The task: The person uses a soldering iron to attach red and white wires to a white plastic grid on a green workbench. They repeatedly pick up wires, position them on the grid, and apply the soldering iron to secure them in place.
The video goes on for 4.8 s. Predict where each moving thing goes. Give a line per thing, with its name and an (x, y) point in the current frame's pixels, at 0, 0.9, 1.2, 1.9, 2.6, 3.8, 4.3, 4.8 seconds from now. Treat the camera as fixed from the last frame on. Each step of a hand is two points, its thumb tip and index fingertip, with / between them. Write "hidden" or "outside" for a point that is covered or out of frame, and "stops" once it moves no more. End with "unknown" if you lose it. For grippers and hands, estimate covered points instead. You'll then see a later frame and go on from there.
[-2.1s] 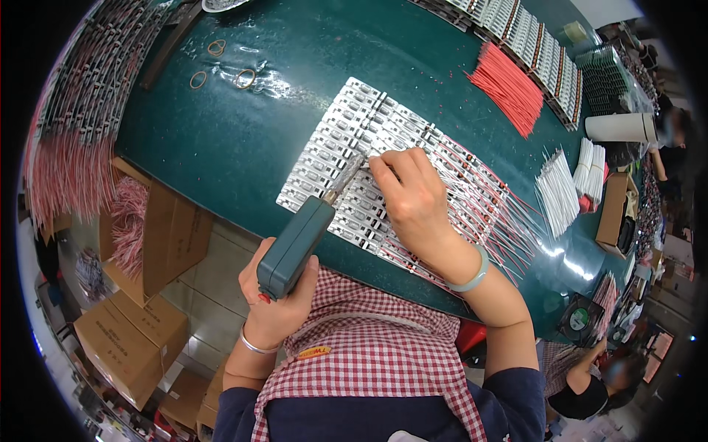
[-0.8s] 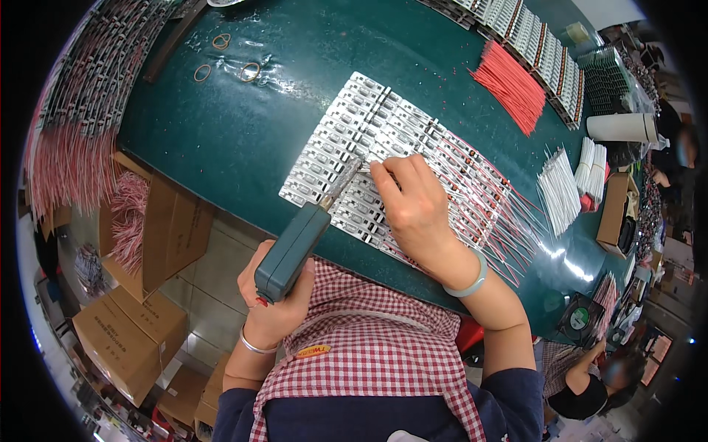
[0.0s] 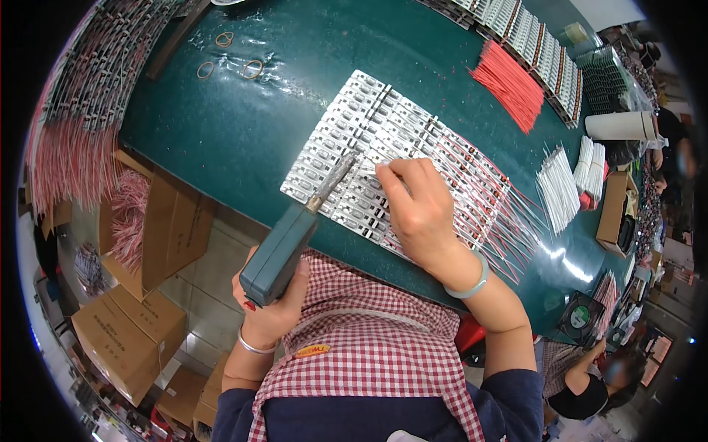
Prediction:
dark green soldering gun: (288, 242) (292, 246) (284, 253) (282, 254) (288, 256) (279, 268) (285, 266) (271, 275)
small bunch of white wires: (374, 165) (365, 169) (366, 169) (362, 180) (359, 180) (356, 186) stops
left hand: (302, 265)/(294, 246) (304, 269)/(297, 256) (298, 270)/(291, 256) (297, 278)/(290, 264) (297, 278)/(291, 265) (291, 287)/(283, 272) (293, 286)/(287, 274) (288, 291)/(279, 276)
right hand: (390, 191)/(385, 166) (384, 196)/(377, 172) (384, 195)/(376, 171) (380, 205)/(373, 182) (377, 203)/(371, 181) (375, 210)/(366, 189) (375, 210)/(366, 188) (374, 204)/(363, 190)

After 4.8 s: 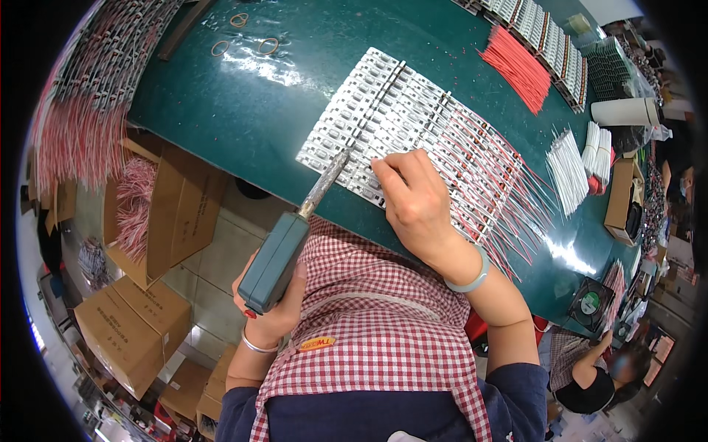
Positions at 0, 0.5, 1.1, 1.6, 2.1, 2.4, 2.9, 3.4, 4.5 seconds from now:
dark green soldering gun: (281, 251) (288, 253) (277, 259) (282, 261) (288, 259) (270, 267) (270, 258) stops
small bunch of white wires: (371, 161) (365, 169) (366, 170) (363, 177) (361, 178) (363, 179) (428, 102) hidden (366, 187)
left hand: (298, 269)/(290, 252) (302, 273)/(294, 258) (296, 278)/(287, 263) (298, 279)/(289, 266) (300, 279)/(293, 265) (293, 281)/(282, 268) (293, 274)/(286, 259) (288, 272)/(276, 250) (289, 276)/(275, 255)
right hand: (389, 179)/(377, 163) (384, 187)/(373, 171) (386, 186)/(373, 171) (380, 199)/(373, 179) (380, 191)/(369, 180) (379, 195)/(370, 181) (435, 109)/(433, 102) (423, 99)/(423, 99) (375, 193)/(376, 188)

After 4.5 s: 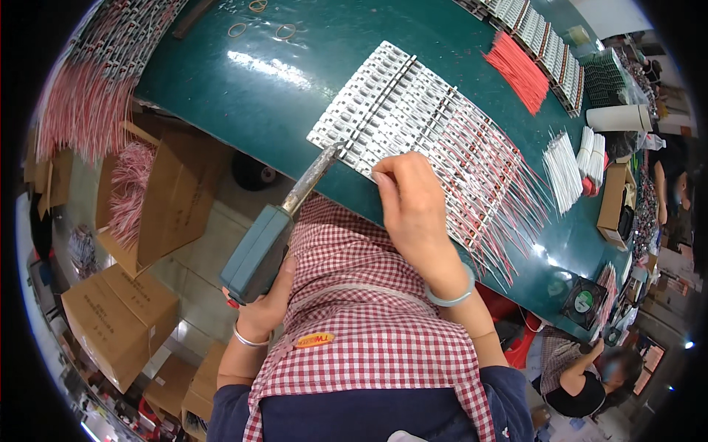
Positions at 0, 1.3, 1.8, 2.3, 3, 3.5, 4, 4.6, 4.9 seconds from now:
dark green soldering gun: (264, 243) (283, 249) (262, 256) (249, 216) (136, 127) (240, 87) (248, 95) (263, 97) (265, 104)
small bunch of white wires: (372, 172) (358, 168) hidden hidden hidden hidden hidden hidden hidden
small bunch of red wires: hidden hidden hidden hidden hidden hidden (497, 67) (468, 68) (448, 70)
left hand: (287, 262)/(274, 239) (296, 271)/(290, 258) (282, 269)/(272, 249) (285, 236)/(255, 201) (197, 146)/(172, 109) (296, 136)/(270, 94) (293, 133)/(268, 99) (306, 134)/(282, 97) (307, 138)/(284, 107)
right hand: (379, 179)/(382, 174) (365, 175)/(371, 169) (366, 171)/(369, 168) (385, 158)/(414, 111) (543, 178)/(553, 166) (508, 92)/(511, 85) (501, 77)/(500, 71) (473, 85)/(471, 81) (464, 84)/(456, 76)

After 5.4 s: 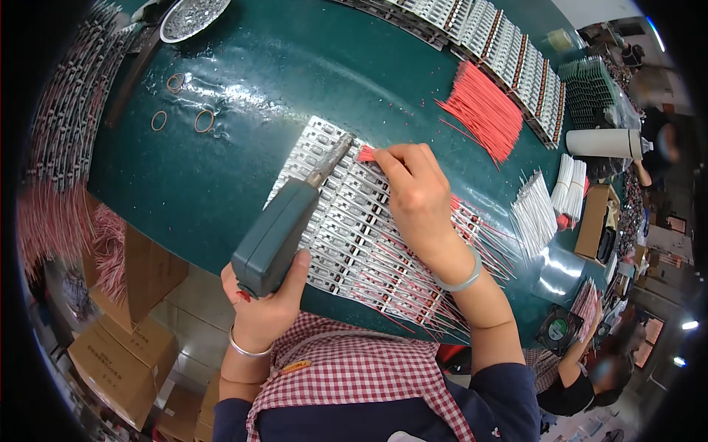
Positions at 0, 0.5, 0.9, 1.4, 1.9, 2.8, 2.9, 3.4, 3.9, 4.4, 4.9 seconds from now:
dark green soldering gun: (282, 225) (299, 221) (287, 228) (279, 229) (286, 232) (270, 241) (274, 242) (283, 244) (276, 248) (269, 253) (273, 258)
small bunch of red wires: (370, 155) (368, 154) (368, 154) (371, 156) (365, 163) (363, 168) (360, 173) (358, 173) (358, 173) (359, 174) (351, 183)
left hand: (305, 258)/(289, 243) (312, 251)/(300, 232) (308, 257)/(297, 242) (301, 258)/(289, 245) (304, 262)/(291, 246) (296, 268)/(282, 255) (297, 271)/(284, 257) (299, 270)/(287, 256) (293, 273)/(283, 260) (290, 279)/(277, 265) (291, 282)/(279, 270)
right hand: (391, 175)/(382, 153) (389, 175)/(381, 152) (389, 174)/(381, 154) (390, 177)/(385, 153) (384, 182)/(378, 162) (383, 186)/(377, 167) (382, 191)/(374, 171) (380, 191)/(373, 173) (379, 191)/(371, 172) (378, 193)/(373, 173) (372, 200)/(365, 180)

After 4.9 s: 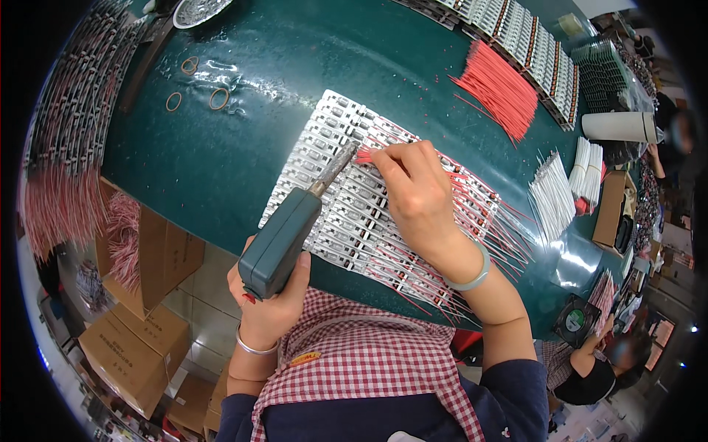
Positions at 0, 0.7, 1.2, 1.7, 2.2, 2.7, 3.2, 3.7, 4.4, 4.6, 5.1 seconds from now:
dark green soldering gun: (287, 232) (289, 231) (274, 237) (282, 242) (280, 245) (288, 242) (278, 246) (272, 255) (283, 251) (272, 256) (267, 260)
small bunch of red wires: (366, 157) (365, 159) (366, 164) (363, 167) (361, 168) (362, 167) (362, 166) (357, 177) (357, 177) (357, 177) (354, 186)
left hand: (304, 257)/(293, 244) (303, 254)/(293, 240) (295, 260)/(281, 246) (298, 265)/(288, 252) (297, 269)/(288, 254) (301, 268)/(292, 257) (298, 269)/(288, 256) (293, 277)/(279, 260) (296, 273)/(286, 261) (292, 277)/(280, 262) (287, 281)/(276, 266)
right hand: (388, 174)/(381, 153) (387, 176)/(379, 155) (388, 183)/(381, 158) (384, 186)/(377, 163) (381, 186)/(374, 164) (383, 185)/(375, 163) (382, 184)/(376, 163) (380, 196)/(372, 173) (377, 195)/(371, 172) (377, 195)/(371, 172) (374, 205)/(367, 183)

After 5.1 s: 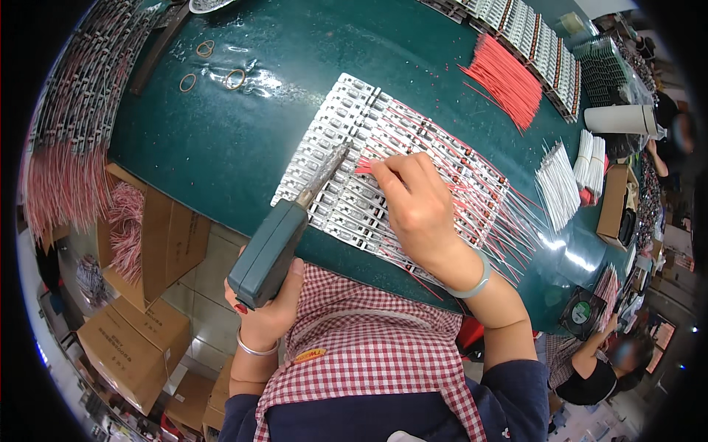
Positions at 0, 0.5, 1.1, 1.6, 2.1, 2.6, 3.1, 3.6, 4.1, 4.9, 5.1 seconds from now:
dark green soldering gun: (274, 242) (287, 242) (272, 252) (284, 252) (275, 257) (275, 260) (284, 260) (274, 267) (280, 267) (271, 273) (273, 275)
small bunch of red wires: (366, 167) (365, 169) (365, 169) (360, 177) (360, 178) (355, 186) (355, 186) (357, 185) (352, 194) (353, 197) (349, 202)
left hand: (295, 265)/(283, 249) (299, 265)/(292, 253) (294, 275)/(282, 256) (297, 274)/(290, 257) (294, 277)/(286, 261) (293, 282)/(283, 265) (296, 280)/(289, 266) (292, 286)/(284, 272) (294, 288)/(285, 272) (290, 291)/(280, 277) (291, 293)/(281, 279)
right hand: (386, 187)/(379, 163) (384, 186)/(378, 165) (384, 187)/(378, 165) (378, 195)/(373, 172) (378, 195)/(374, 174) (376, 205)/(370, 182) (373, 200)/(370, 180) (374, 201)/(370, 180) (371, 210)/(367, 190) (377, 211)/(363, 193) (368, 218)/(363, 199)

